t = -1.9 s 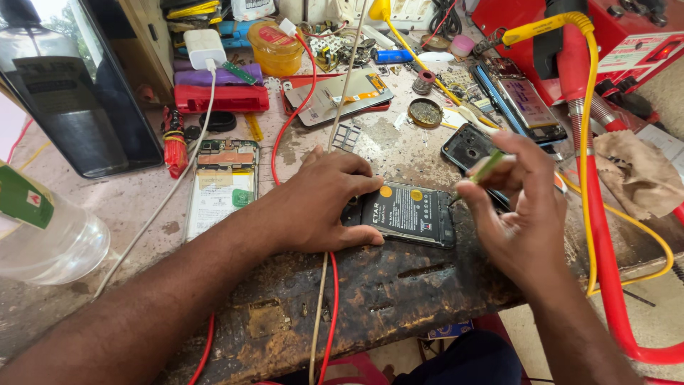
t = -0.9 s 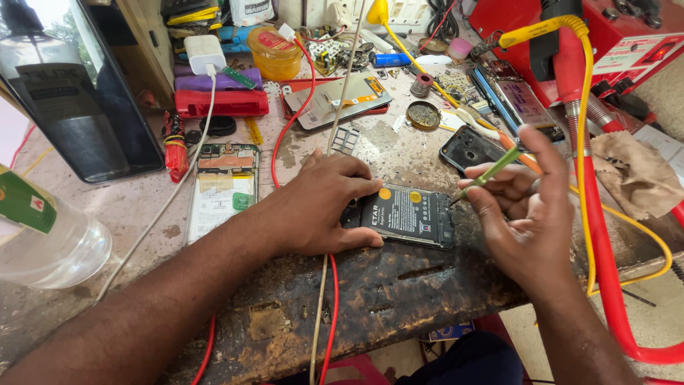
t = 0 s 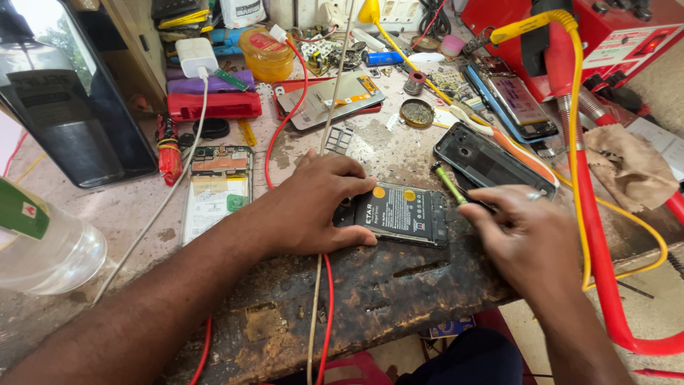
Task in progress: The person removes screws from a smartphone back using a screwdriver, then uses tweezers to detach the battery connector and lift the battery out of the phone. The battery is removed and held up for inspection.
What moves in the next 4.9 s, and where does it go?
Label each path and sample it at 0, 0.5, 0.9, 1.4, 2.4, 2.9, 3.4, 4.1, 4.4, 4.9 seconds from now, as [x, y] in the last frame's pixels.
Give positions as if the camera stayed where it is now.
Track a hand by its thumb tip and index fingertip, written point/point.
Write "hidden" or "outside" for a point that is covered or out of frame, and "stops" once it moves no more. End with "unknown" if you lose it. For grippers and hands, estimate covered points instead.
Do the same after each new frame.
black metal tweezers: hidden [566, 219] [524, 212] [508, 248] [499, 256] [476, 268] [483, 260] [609, 195] [494, 210] [479, 199]
right hand: [466, 210]/[475, 196] [561, 217]/[565, 216] [484, 220]/[494, 206] [464, 229]/[473, 221] [459, 234]/[471, 226] [452, 248]/[456, 235] [451, 229]/[460, 226] [556, 191]/[565, 185] [505, 232]/[506, 199] [468, 223]/[473, 212]

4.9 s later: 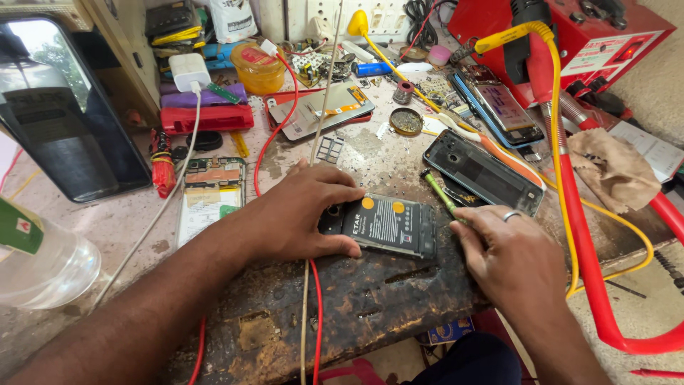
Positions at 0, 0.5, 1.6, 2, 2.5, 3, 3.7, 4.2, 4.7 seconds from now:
black metal tweezers: [464, 202] [495, 220] [498, 312] [492, 321] [442, 317] [503, 298] [490, 302] [542, 262] [516, 281]
opened black smartphone: [366, 220] [367, 229] [362, 232] [364, 234] [362, 234] [362, 234] [371, 238] [370, 231] [369, 233]
black ETAR battery: [386, 224] [381, 235] [383, 248] [387, 256] [388, 257] [388, 257] [396, 261] stops
small black speaker cover: [427, 232] [423, 258] [411, 264] [415, 267] [414, 267] [414, 267] [420, 274] [422, 270] [421, 269]
black motherboard cover: [331, 219] [328, 219] [323, 197] [328, 201] [325, 202] [325, 202] [333, 200] stops
left hand: [355, 259]/[359, 196] [352, 266]/[372, 190] [390, 302]/[405, 221] [403, 315]/[417, 230] [402, 310]/[418, 232] [404, 310]/[404, 226] [405, 320]/[405, 241] [406, 315]/[407, 234] [405, 317]/[407, 233]
right hand: [455, 226]/[459, 215] [496, 232]/[503, 217] [458, 290]/[480, 284] [449, 287]/[462, 283] [437, 321]/[429, 294] [463, 281]/[467, 274] [472, 290]/[454, 276] [493, 257]/[516, 245] [459, 259]/[488, 256]

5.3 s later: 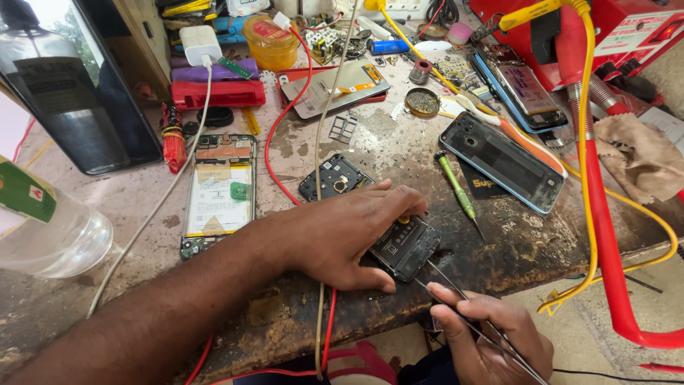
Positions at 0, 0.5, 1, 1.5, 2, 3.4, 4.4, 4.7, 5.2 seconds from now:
black metal tweezers: [489, 328] [504, 322] [507, 320] [546, 303] [539, 311] [568, 294] [525, 282] [482, 282] [519, 257]
opened black smartphone: [369, 216] [370, 217] [380, 222] [382, 222] [380, 222] [380, 221] [387, 217] [378, 216] [373, 219]
black ETAR battery: [395, 237] [397, 238] [398, 240] [397, 242] [397, 242] [398, 244] [408, 245] [403, 240] [396, 239]
small black speaker cover: [418, 255] [420, 256] [424, 261] [419, 263] [418, 262] [419, 259] [427, 262] [420, 263] [495, 198]
black motherboard cover: [333, 181] [332, 179] [338, 177] [343, 176] [342, 175] [341, 176] [346, 173] [340, 173] [335, 178]
left hand: [388, 291]/[422, 205] [406, 307]/[422, 194] [402, 301]/[425, 215] [397, 300]/[428, 219] [391, 299]/[422, 221] [398, 299]/[431, 215] [413, 301]/[455, 223] [410, 300]/[446, 192] [402, 309]/[435, 185]
right hand: [442, 309]/[466, 303] [455, 300]/[481, 293] [468, 293]/[505, 294] [475, 281]/[525, 266] [465, 281]/[502, 269] [476, 264]/[503, 259] [472, 241]/[483, 231] [444, 251]/[474, 233] [503, 214]/[522, 214]

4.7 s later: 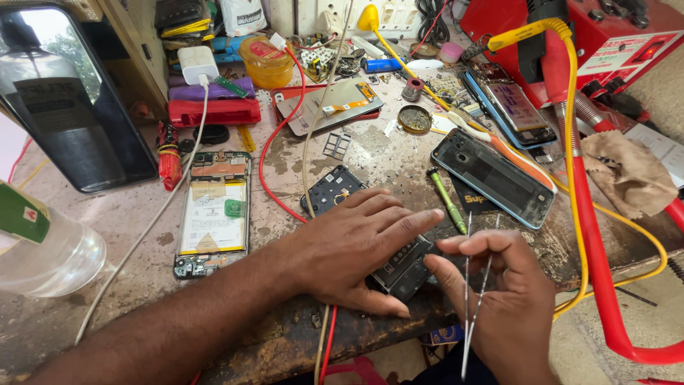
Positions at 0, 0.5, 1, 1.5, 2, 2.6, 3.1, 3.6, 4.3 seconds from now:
black metal tweezers: [474, 297] [509, 271] [472, 282] [469, 293] [453, 278] [481, 241] [442, 274] stops
opened black smartphone: [371, 233] [366, 236] [370, 235] [367, 235] [372, 238] [393, 245] [395, 238] [401, 245] [402, 245]
black ETAR battery: [395, 257] [389, 255] [389, 250] [380, 245] [382, 244] [404, 251] [406, 246] [410, 250] [411, 249]
small black speaker cover: [414, 278] [486, 213] [481, 220] stops
black motherboard cover: [333, 191] [329, 196] [328, 189] [336, 203] [336, 206] [351, 218] [372, 210] hidden hidden
left hand: [404, 316]/[436, 209] [396, 326]/[426, 201] [382, 321]/[412, 196] [333, 267]/[345, 142] [333, 257]/[352, 159] [354, 270]/[360, 150] [378, 227]/[357, 196] [384, 222]/[370, 208] [376, 182]/[359, 173]
right hand: [437, 266]/[465, 249] [493, 230]/[511, 229] [436, 259]/[457, 248] [441, 260]/[456, 254] [439, 256]/[452, 245] [459, 206]/[478, 198] [389, 282]/[420, 234] stops

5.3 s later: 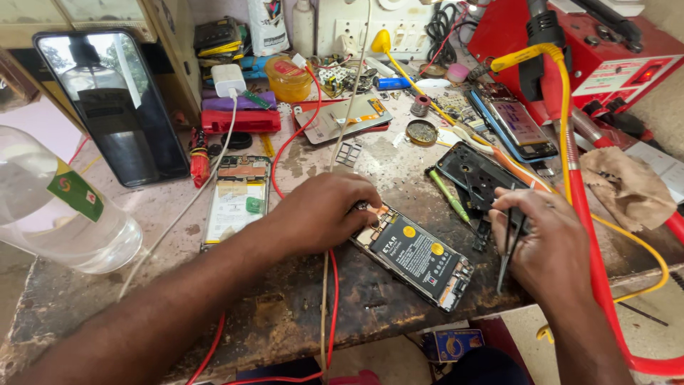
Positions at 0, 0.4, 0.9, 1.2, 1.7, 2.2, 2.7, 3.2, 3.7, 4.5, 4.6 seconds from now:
black metal tweezers: [509, 244] [494, 226] [405, 208] [392, 205] [388, 205] [384, 208] [379, 207] [383, 207] [409, 220] [544, 240] [538, 259]
black motherboard cover: [481, 182] [425, 158] stops
left hand: [372, 218]/[373, 207] [371, 255]/[371, 173] [365, 265]/[359, 150] [366, 265]/[358, 149] [367, 263]/[358, 148] [366, 262]/[357, 149] [364, 263]/[356, 149] [365, 263]/[357, 149] [365, 264]/[361, 150] [365, 276]/[383, 230] [370, 280]/[380, 254]
right hand: [495, 210]/[499, 201] [445, 200]/[440, 203] [385, 232]/[383, 214] [384, 233]/[376, 208] [385, 233]/[371, 211] [382, 237]/[367, 214] [384, 234]/[369, 213] [386, 235]/[375, 214] [394, 227]/[386, 209] [518, 236]/[490, 228] [506, 257]/[487, 243]

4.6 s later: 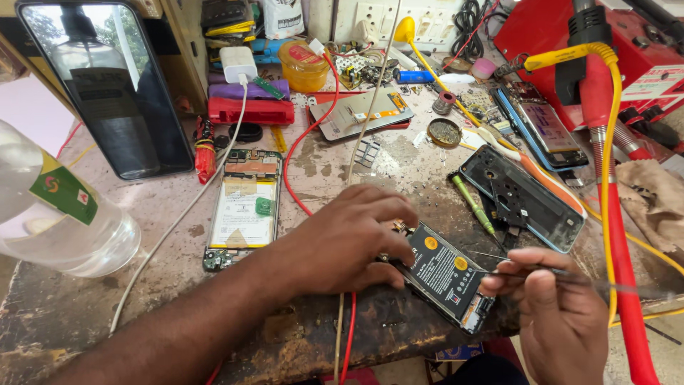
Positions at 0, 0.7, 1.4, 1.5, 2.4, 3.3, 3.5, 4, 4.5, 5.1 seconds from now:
black metal tweezers: [577, 280] [553, 316] [535, 358] [536, 361] [561, 344] [491, 357] [496, 344] [484, 350] [506, 348] [514, 330]
opened black smartphone: [430, 264] [431, 267] [435, 265] [436, 265] [432, 268] [433, 263] [437, 264] [440, 265] [441, 270] [439, 274]
black ETAR battery: [439, 269] [443, 272] [443, 270] [444, 271] [442, 272] [442, 269] [444, 267] [445, 267] [452, 262] [450, 253]
left hand: [397, 291]/[408, 264] [402, 285]/[410, 276] [407, 301]/[442, 206] [406, 298]/[413, 173] [396, 285]/[400, 163] [392, 286]/[426, 223] [408, 298]/[432, 233] [410, 294]/[431, 194] [437, 299]/[439, 232] [437, 278]/[439, 180]
right hand: [542, 276]/[520, 257] [494, 297]/[503, 273] [502, 339]/[517, 328] [501, 342]/[516, 331] [490, 340]/[491, 324] [473, 372]/[473, 357] [482, 371]/[486, 349] [470, 363]/[465, 350] [479, 359]/[484, 348] [473, 282]/[496, 281]

